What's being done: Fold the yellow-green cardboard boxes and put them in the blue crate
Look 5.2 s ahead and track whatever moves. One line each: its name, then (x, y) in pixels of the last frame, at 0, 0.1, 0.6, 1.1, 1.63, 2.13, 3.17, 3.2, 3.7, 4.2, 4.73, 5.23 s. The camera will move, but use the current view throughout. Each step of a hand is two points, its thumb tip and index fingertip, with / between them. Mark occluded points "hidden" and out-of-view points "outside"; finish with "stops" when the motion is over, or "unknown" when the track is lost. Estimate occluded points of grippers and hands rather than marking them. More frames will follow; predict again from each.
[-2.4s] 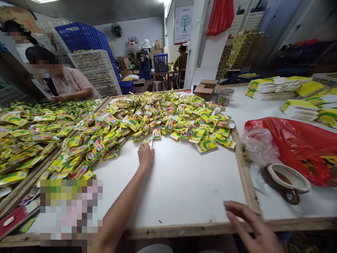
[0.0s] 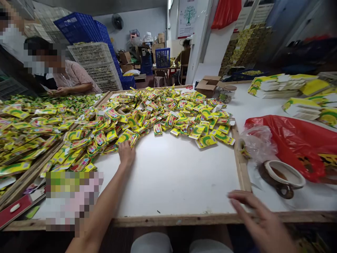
yellow-green cardboard box: (133, 140) (136, 145) (177, 197) (174, 199) (172, 201) (171, 200) hidden hidden hidden hidden hidden hidden
yellow-green cardboard box: (124, 138) (124, 138) (124, 138) (124, 138) (124, 138) (124, 138) (125, 137) (126, 140) (173, 199) (176, 196) (176, 198) (181, 197)
left hand: (135, 146)/(132, 141) (135, 151)/(136, 147) (166, 185)/(168, 174) (171, 190)/(173, 188) (170, 188)/(172, 187) (169, 187)/(171, 188) (127, 143)/(125, 138) (128, 145)/(125, 139) (173, 197)/(175, 190) (171, 185)/(169, 174) (174, 186)/(176, 186) (172, 185)/(175, 178)
right hand: (238, 205)/(236, 201) (210, 197)/(208, 197) (179, 192)/(183, 181) (178, 187)/(173, 186) (175, 187)/(172, 188) (174, 186)/(172, 188) (225, 208)/(222, 199) (225, 208)/(222, 199) (180, 194)/(178, 184) (179, 184)/(180, 189) (179, 185)/(178, 187) (192, 192)/(191, 193)

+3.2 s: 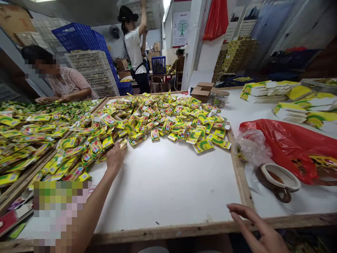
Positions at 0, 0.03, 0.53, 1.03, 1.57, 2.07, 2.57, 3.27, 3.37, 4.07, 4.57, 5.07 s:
yellow-green cardboard box: (122, 144) (123, 148) (173, 209) (175, 207) (175, 208) (180, 207) hidden hidden hidden hidden hidden hidden
yellow-green cardboard box: hidden hidden hidden hidden hidden hidden (131, 144) (174, 195) (175, 201) (174, 207) (174, 209) (204, 214)
yellow-green cardboard box: hidden hidden hidden hidden hidden hidden (138, 141) (160, 163) stops
left hand: (124, 150)/(122, 145) (125, 152)/(121, 146) (172, 207)/(174, 199) (170, 194)/(167, 181) (173, 195)/(175, 195) (171, 193)/(173, 186) (141, 145)/(135, 138) (177, 204)/(166, 183) (173, 199)/(169, 185) (169, 197)/(171, 189) (172, 194)/(174, 195) (166, 184)/(166, 181)
right hand: (226, 216)/(223, 206) (226, 216)/(223, 206) (179, 203)/(177, 192) (178, 192)/(179, 197) (178, 193)/(177, 196) (192, 201)/(190, 202) unknown

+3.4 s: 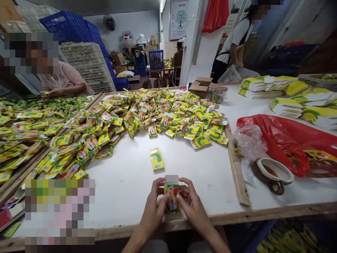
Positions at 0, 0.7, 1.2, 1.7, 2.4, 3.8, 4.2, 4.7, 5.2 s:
yellow-green cardboard box: (172, 197) (171, 203) (171, 204) (200, 209) hidden hidden hidden hidden hidden
yellow-green cardboard box: (156, 160) (156, 160) (156, 160) (156, 160) (177, 192) (170, 204) (197, 205) hidden hidden
yellow-green cardboard box: (201, 142) (201, 142) (201, 142) (201, 142) (201, 142) (201, 142) (201, 142) (201, 142) (177, 174)
left hand: (169, 195)/(166, 181) (166, 193)/(168, 185) (169, 190)/(171, 190) (163, 180)/(163, 177) (172, 190)/(167, 179) (167, 187)/(168, 188) (162, 192)/(162, 183) (165, 192)/(166, 192) (164, 191)/(159, 178)
right hand: (178, 194)/(178, 180) (174, 189)/(171, 184) (174, 188)/(172, 190) (207, 197)/(203, 196) (184, 189)/(186, 179) (170, 185)/(170, 189) (198, 191)/(195, 194) (201, 150)/(202, 144) (180, 177)/(178, 164)

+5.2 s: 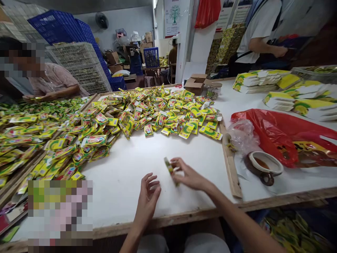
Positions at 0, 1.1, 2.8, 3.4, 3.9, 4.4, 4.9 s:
yellow-green cardboard box: (171, 171) (162, 203) hidden hidden hidden hidden hidden
yellow-green cardboard box: (95, 141) (95, 141) (103, 143) (161, 194) (162, 200) stops
left hand: (159, 188)/(154, 177) (159, 188)/(161, 188) (111, 146)/(114, 144) (159, 193)/(153, 180) (162, 197)/(160, 185) (159, 190)/(161, 189) (159, 187)/(161, 188)
right hand: (174, 174)/(173, 162) (164, 186)/(162, 188) (221, 207)/(218, 202) (169, 194)/(169, 183) (168, 199)/(166, 184) (165, 189)/(163, 189) (164, 187)/(163, 189)

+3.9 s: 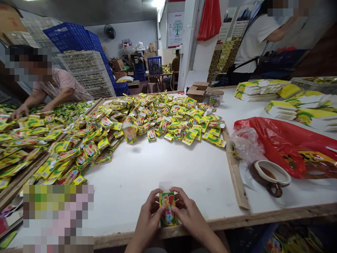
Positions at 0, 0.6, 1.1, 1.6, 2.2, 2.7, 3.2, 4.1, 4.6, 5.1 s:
yellow-green cardboard box: hidden (165, 146) (165, 146) (165, 146) (159, 163) (168, 210) (168, 211) hidden hidden hidden
yellow-green cardboard box: (190, 137) (190, 137) (190, 137) (190, 137) (190, 137) (190, 137) (190, 137) (190, 137) (195, 140) (171, 207)
left hand: (166, 205)/(164, 192) (164, 197)/(165, 196) (164, 194)/(166, 195) (160, 198)/(162, 196) (152, 190)/(146, 181) (165, 201)/(167, 196) (164, 196)/(165, 194) (157, 195)/(157, 189) (158, 195)/(157, 190) (166, 200)/(166, 189)
right hand: (172, 207)/(170, 191) (170, 196)/(167, 196) (168, 194)/(167, 196) (242, 205)/(241, 200) (163, 174)/(164, 160) (172, 195)/(169, 195) (168, 194)/(167, 195) (240, 200)/(238, 196) (191, 142)/(187, 140) (175, 191)/(175, 187)

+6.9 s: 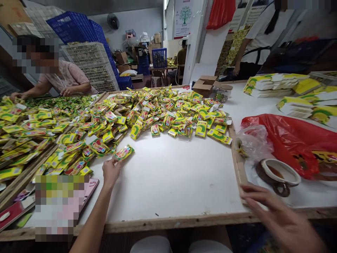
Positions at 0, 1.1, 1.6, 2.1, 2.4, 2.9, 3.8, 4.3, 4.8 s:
yellow-green cardboard box: hidden (167, 201) (166, 202) (166, 201) (167, 202) (176, 201) hidden hidden hidden
yellow-green cardboard box: (98, 146) (98, 146) (98, 146) (98, 146) (98, 146) (98, 146) (164, 184) (176, 201) (177, 202)

